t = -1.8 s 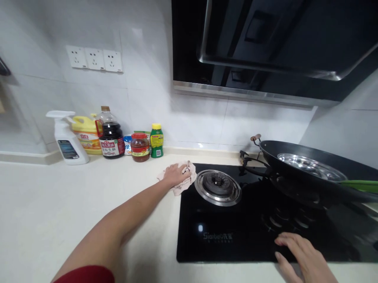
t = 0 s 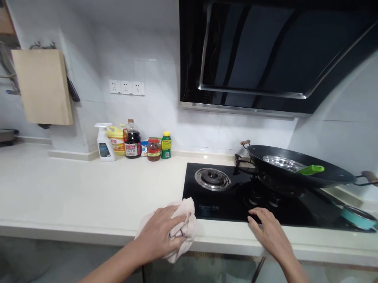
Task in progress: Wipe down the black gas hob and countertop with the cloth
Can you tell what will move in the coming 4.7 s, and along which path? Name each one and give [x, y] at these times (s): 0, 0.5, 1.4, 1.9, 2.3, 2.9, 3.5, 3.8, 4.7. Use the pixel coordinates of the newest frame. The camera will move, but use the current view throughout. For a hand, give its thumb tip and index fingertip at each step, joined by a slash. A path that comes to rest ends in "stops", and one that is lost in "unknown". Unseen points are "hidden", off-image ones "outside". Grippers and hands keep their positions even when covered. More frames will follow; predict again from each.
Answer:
pale pink cleaning cloth: [174, 228] [146, 231] [93, 215] [148, 208] [136, 224] [123, 184] [168, 183] [167, 208] [159, 235]
left hand: [179, 237]/[187, 220] [150, 244]/[158, 223] [112, 196]/[103, 188] [162, 200]/[159, 188] [144, 215]/[147, 201] [137, 174]/[131, 170] [180, 179]/[177, 172] [179, 205]/[181, 193] [176, 245]/[179, 223]
right hand: [251, 218]/[249, 214] [252, 219]/[250, 214] [252, 219]/[249, 214] [251, 218]/[249, 213] [250, 219]/[248, 214] [279, 217]/[280, 216] [281, 218]/[282, 219] [281, 217]/[282, 216] [281, 214]/[281, 213]

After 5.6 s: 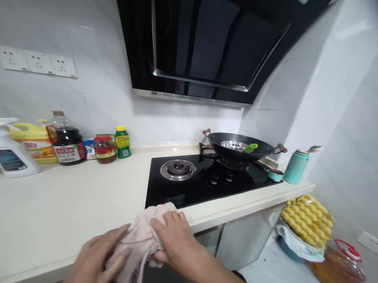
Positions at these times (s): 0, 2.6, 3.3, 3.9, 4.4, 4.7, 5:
pale pink cleaning cloth: [142, 240] [215, 173] [218, 189] [175, 207] [182, 193] [157, 209] [146, 220]
right hand: [153, 259]/[151, 222] [217, 166]/[216, 154] [220, 189]/[220, 173] [176, 211]/[165, 195] [176, 191]/[176, 178] [147, 219]/[148, 194] [142, 231]/[133, 218]

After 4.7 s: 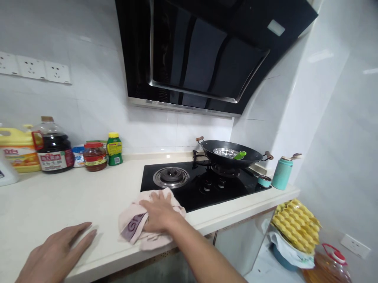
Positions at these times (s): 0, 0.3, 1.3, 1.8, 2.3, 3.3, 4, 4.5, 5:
pale pink cleaning cloth: [149, 219] [136, 231] [241, 193] [218, 213] [125, 256] [172, 243] [178, 199] [194, 185] [184, 168]
right hand: [138, 231]/[139, 203] [133, 243]/[123, 230] [238, 188]/[235, 181] [217, 213]/[212, 201] outside/[110, 253] [170, 259]/[163, 237] [179, 193]/[180, 187] [189, 185]/[189, 180] [177, 168]/[180, 165]

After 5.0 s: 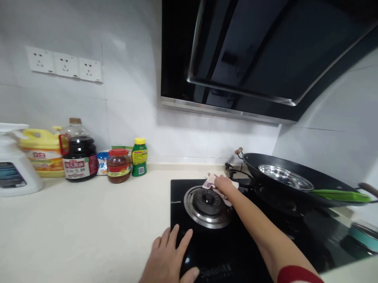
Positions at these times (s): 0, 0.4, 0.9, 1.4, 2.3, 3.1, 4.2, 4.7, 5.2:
pale pink cleaning cloth: [219, 187] [184, 187] [176, 239] outside [220, 273] [238, 228] hidden [207, 181] [188, 186]
left hand: [194, 270]/[191, 232] [190, 259]/[186, 222] [164, 212]/[160, 199] [173, 220]/[171, 208] [171, 217]/[172, 210] [176, 227]/[176, 221] [183, 241]/[181, 230] [183, 241]/[181, 227] [179, 238]/[177, 225]
right hand: [211, 186]/[213, 181] [184, 187]/[181, 180] [170, 250]/[169, 224] outside/[213, 282] [234, 238]/[222, 223] [227, 216]/[222, 215] unknown

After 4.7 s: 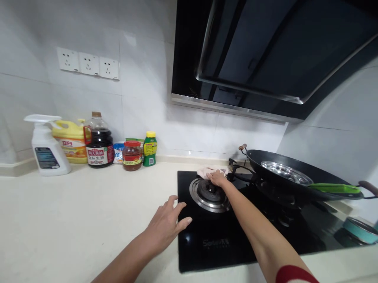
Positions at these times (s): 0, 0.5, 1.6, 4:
pale pink cleaning cloth: [211, 173] [193, 176] [197, 210] [187, 176]
left hand: [189, 217]/[187, 207] [186, 214]/[184, 206] [181, 200]/[185, 197] [179, 201]/[181, 193]
right hand: [207, 180]/[208, 175] [194, 181]/[194, 182] [194, 203]/[194, 196] [176, 183]/[179, 174]

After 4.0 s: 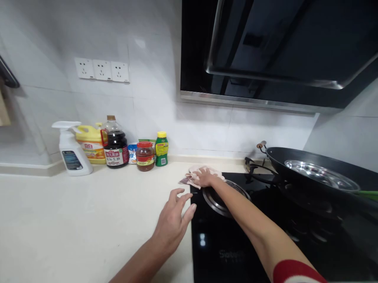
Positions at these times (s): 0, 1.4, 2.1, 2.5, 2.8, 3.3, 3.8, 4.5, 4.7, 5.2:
pale pink cleaning cloth: [200, 176] [251, 273] [261, 249] [230, 251] [207, 273] [328, 276] outside outside outside [261, 269]
left hand: [192, 206]/[194, 197] [191, 204]/[194, 201] [192, 205]/[193, 203] [193, 206]/[195, 205] [193, 206]/[194, 204] [197, 214]/[194, 212] [192, 262]/[193, 244] [187, 273]/[186, 245] [186, 270]/[185, 243] [183, 267]/[184, 244]
right hand: [188, 184]/[191, 174] outside/[248, 265] [267, 232]/[256, 209] [211, 273]/[208, 230] outside/[187, 262] [317, 282]/[306, 258] [374, 254]/[362, 241] outside/[302, 282] outside [248, 263]/[245, 236]

